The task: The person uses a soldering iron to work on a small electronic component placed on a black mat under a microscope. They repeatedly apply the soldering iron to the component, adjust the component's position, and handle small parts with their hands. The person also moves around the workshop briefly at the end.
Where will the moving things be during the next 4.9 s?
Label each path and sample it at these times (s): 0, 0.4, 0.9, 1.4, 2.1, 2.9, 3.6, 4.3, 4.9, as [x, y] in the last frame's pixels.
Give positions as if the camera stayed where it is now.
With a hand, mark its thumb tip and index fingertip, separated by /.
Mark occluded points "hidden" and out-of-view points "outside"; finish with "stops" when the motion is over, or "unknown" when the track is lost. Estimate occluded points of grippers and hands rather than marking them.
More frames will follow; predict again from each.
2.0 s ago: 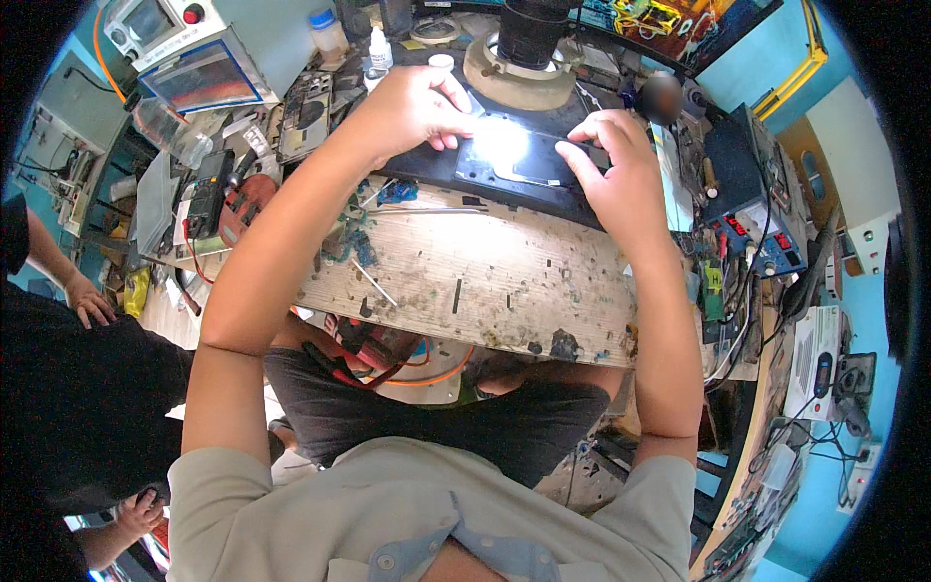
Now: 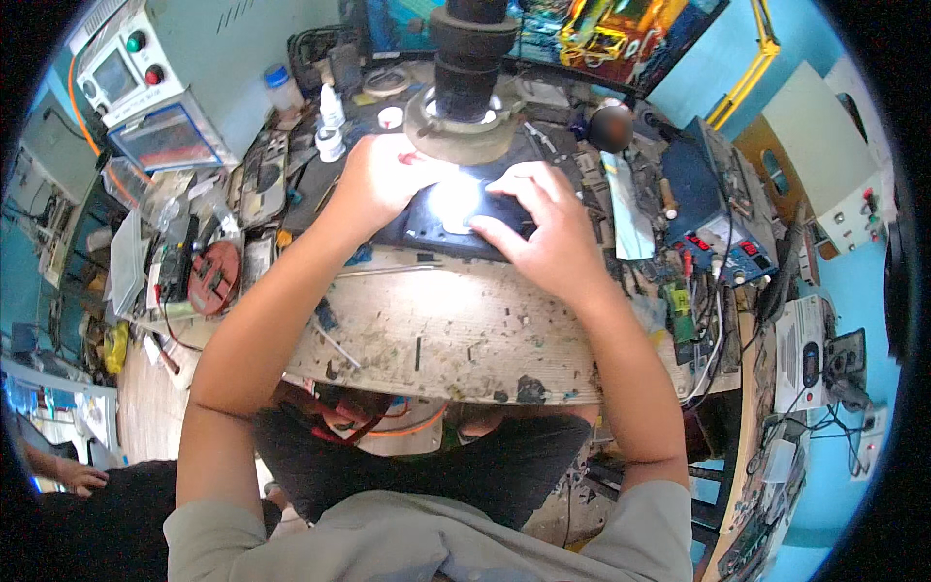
black phone screen assembly: [483, 208] [482, 209] [479, 208] [480, 208] [481, 207] [480, 206] [482, 208] [502, 208] [491, 207]
right hand: [480, 226]/[501, 193] [476, 225]/[498, 189] [476, 224]/[497, 189] [476, 225]/[498, 189] [476, 223]/[498, 189] [476, 222]/[498, 186] [475, 222]/[499, 185] [582, 165]/[592, 141] [504, 234]/[504, 201]

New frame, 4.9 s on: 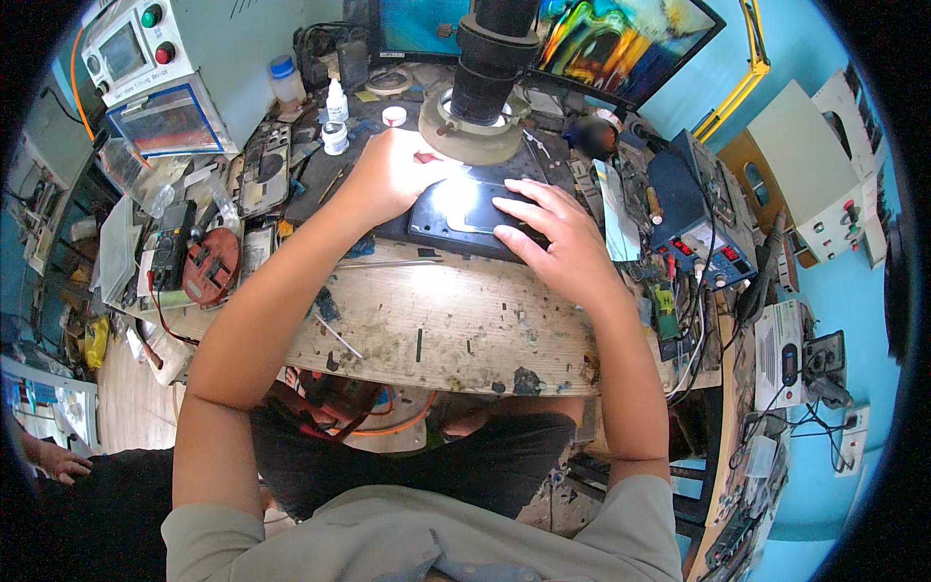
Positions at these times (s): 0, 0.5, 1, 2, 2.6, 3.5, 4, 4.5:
black phone screen assembly: [489, 208] [486, 205] [486, 209] [482, 207] [481, 206] [487, 208] [507, 230] [559, 214]
left hand: [448, 171]/[449, 159] [447, 170]/[445, 160] [451, 172]/[441, 165] [444, 169]/[447, 157] [446, 170]/[448, 158] [443, 161]/[443, 156] [407, 148]/[402, 135] [440, 260]/[474, 167]
right hand: [501, 234]/[502, 203] [498, 234]/[497, 203] [500, 235]/[501, 206] [498, 233]/[498, 202] [497, 232]/[497, 201] [495, 245]/[508, 192] [503, 265]/[511, 201] [583, 225]/[587, 207]

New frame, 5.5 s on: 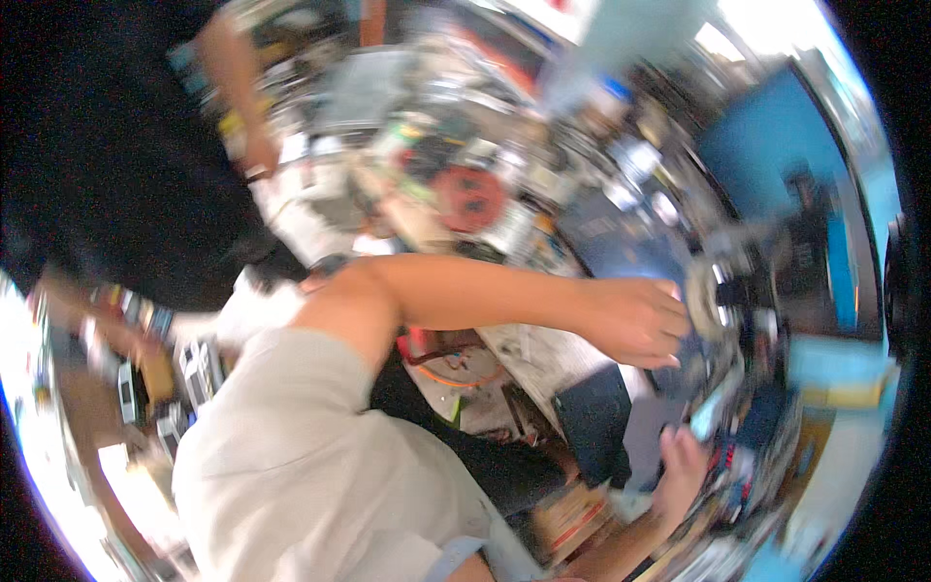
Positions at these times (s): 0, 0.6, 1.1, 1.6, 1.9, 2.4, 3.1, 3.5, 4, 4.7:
black phone screen assembly: [637, 434] [598, 381] hidden hidden hidden hidden hidden hidden hidden hidden
green plastic chair: hidden [295, 508] [308, 514] [313, 528] [298, 513] [250, 522] stops
left hand: [659, 375]/[647, 348] [293, 419]/[282, 396] [278, 521]/[273, 517] [303, 529]/[311, 530] [301, 524]/[305, 524] [209, 372]/[222, 383] [122, 321]/[124, 318] [74, 274]/[79, 275] [50, 252]/[53, 250] [57, 258]/[59, 259]
right hand: [668, 429]/[668, 442] [610, 389]/[631, 370] [433, 330]/[460, 316] [186, 293]/[202, 289] [147, 269]/[162, 272] [169, 215]/[178, 214] [109, 177]/[123, 178] [114, 169]/[122, 173] [91, 181]/[92, 180] [56, 235]/[59, 234]

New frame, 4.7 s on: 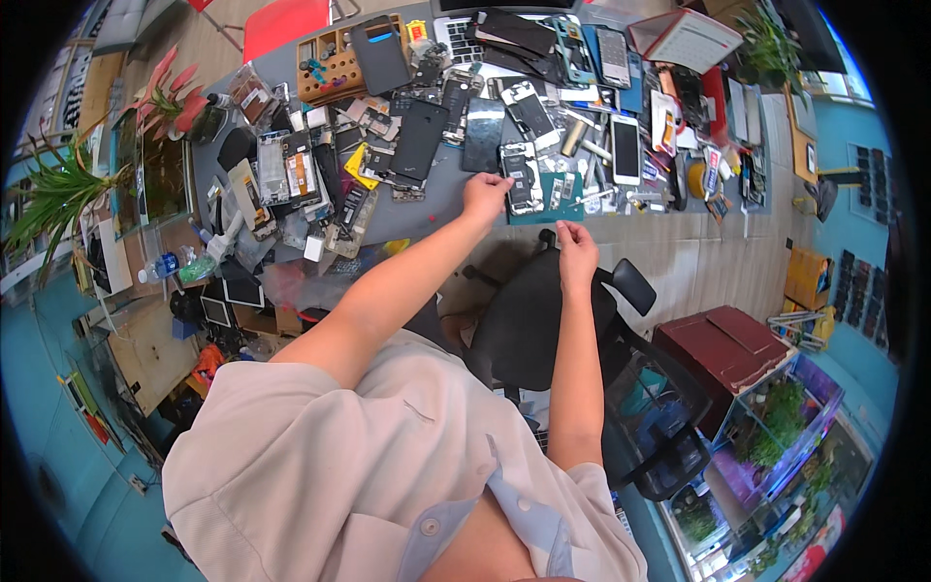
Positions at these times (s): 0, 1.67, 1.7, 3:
opened phone with exposed internals: [522, 178] [460, 92] [458, 92] [435, 89]
left hand: [512, 178]/[505, 184] [456, 95]/[453, 104] [454, 97]/[452, 106] [469, 179]/[464, 179]
right hand: [560, 223]/[560, 224] [543, 165]/[556, 170] [538, 156]/[550, 161] [563, 187]/[576, 195]

